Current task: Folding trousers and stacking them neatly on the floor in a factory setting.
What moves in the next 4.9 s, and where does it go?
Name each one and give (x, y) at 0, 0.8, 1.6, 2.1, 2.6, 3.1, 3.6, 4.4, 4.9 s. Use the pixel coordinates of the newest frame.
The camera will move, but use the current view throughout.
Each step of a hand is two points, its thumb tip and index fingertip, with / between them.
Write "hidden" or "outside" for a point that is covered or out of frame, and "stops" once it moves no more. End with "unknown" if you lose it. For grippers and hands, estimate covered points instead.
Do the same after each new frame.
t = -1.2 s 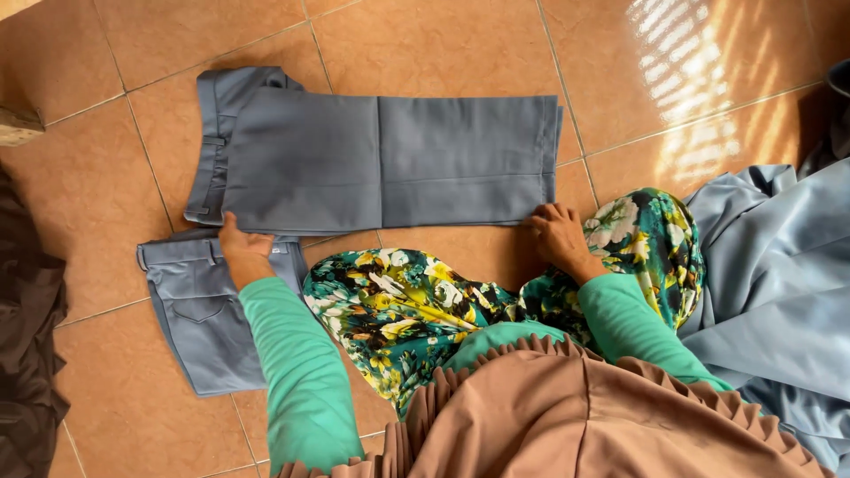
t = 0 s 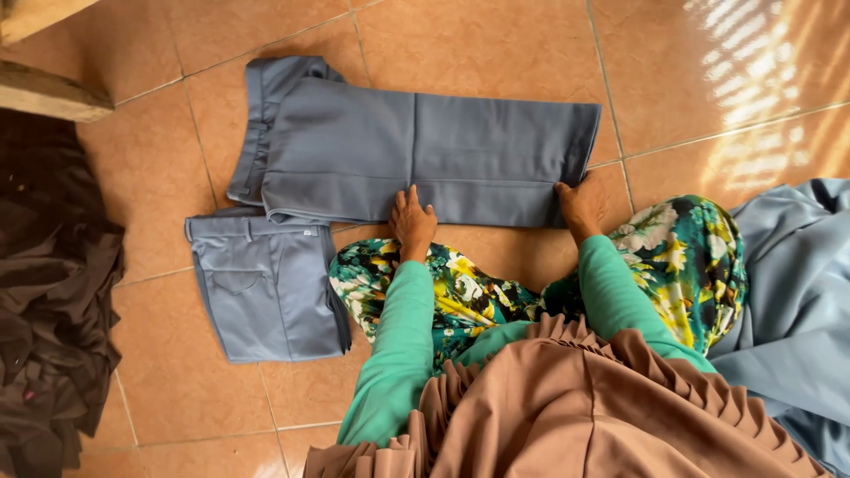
blue-grey trousers: (414, 153) (544, 124) (464, 123) (500, 128) (512, 138) (493, 148) (494, 160) (491, 139) (491, 141)
left hand: (428, 206)/(412, 186) (612, 192)/(606, 163) (454, 172)/(442, 155) (500, 208)/(499, 181) (412, 178)/(436, 179) (421, 206)/(401, 196) (452, 216)/(439, 218) (508, 169)/(508, 171) (484, 204)/(470, 203)
right hand: (558, 183)/(581, 176) outside (617, 161)/(643, 143) (649, 125)/(654, 91) (477, 173)/(478, 134) (526, 238)/(539, 192) (541, 245)/(545, 191) (533, 222)/(540, 207) (527, 227)/(531, 216)

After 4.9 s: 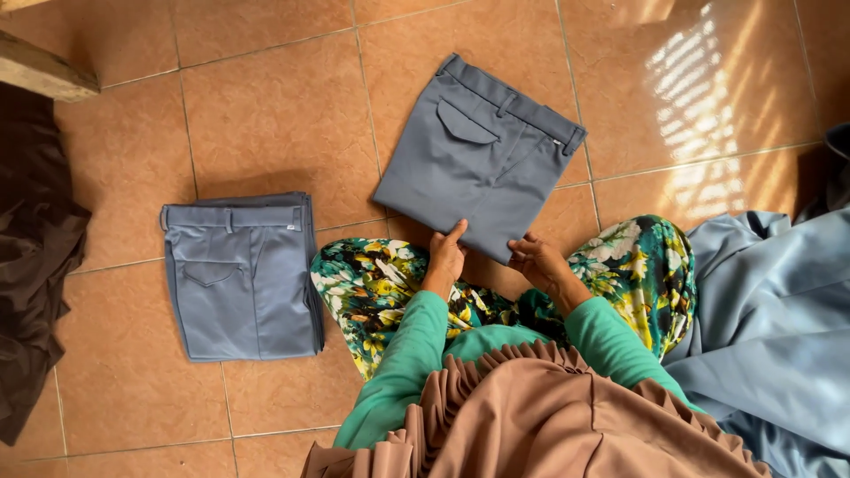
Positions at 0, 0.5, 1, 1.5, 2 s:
blue-grey trousers: (481, 157) (434, 198) (199, 279) (245, 277) (219, 284)
left hand: (470, 216)/(456, 216) (389, 218)/(375, 201) (217, 352)/(201, 340) (281, 346)/(263, 353) (258, 297)/(223, 299)
right hand: (509, 239)/(513, 230) (531, 149)/(540, 159) (275, 189)/(280, 168) (304, 224)/(315, 199) (300, 239)/(279, 208)

